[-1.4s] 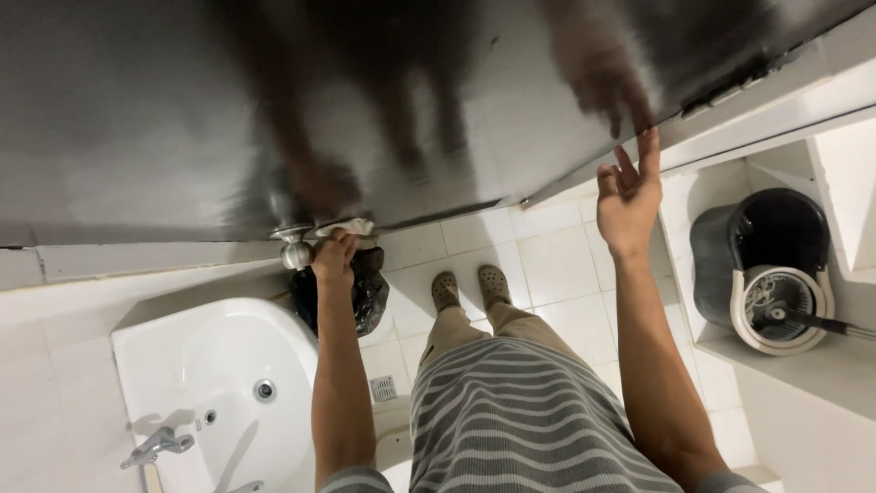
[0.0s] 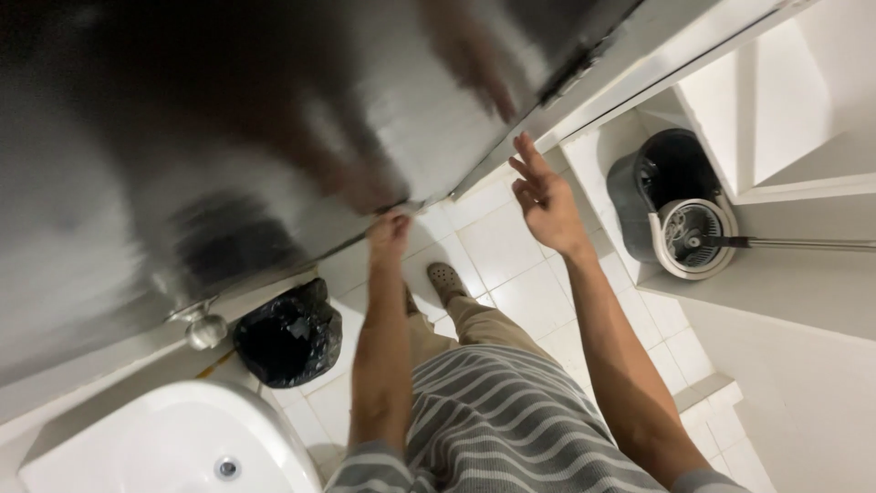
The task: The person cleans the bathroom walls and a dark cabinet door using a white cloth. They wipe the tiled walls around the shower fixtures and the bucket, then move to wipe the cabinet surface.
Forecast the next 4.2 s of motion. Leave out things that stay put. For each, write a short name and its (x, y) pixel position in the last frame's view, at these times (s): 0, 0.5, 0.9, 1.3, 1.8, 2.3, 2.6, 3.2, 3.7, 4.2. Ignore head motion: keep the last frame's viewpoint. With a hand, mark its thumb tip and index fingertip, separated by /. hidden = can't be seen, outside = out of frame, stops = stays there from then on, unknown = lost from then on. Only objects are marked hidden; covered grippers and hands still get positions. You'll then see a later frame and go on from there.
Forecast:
white cloth: (401, 210) (255, 292) (412, 197) (465, 161) (308, 237) (433, 264) (475, 322) (559, 416) outside outside
left hand: (403, 212)/(396, 215) (278, 290)/(273, 287) (413, 192)/(407, 192) (457, 167)/(455, 164) (304, 246)/(308, 243) (405, 258)/(407, 252) (433, 307)/(443, 304) (464, 297)/(442, 301) (586, 358)/(555, 355) (775, 377)/(738, 363)
right hand: (516, 188)/(522, 136) (534, 242)/(538, 206) (517, 249)/(513, 216) (563, 267)/(557, 237) (504, 237)/(487, 214) (468, 264)/(450, 243) (498, 310)/(483, 290) (548, 405)/(538, 392) (699, 490)/outside outside

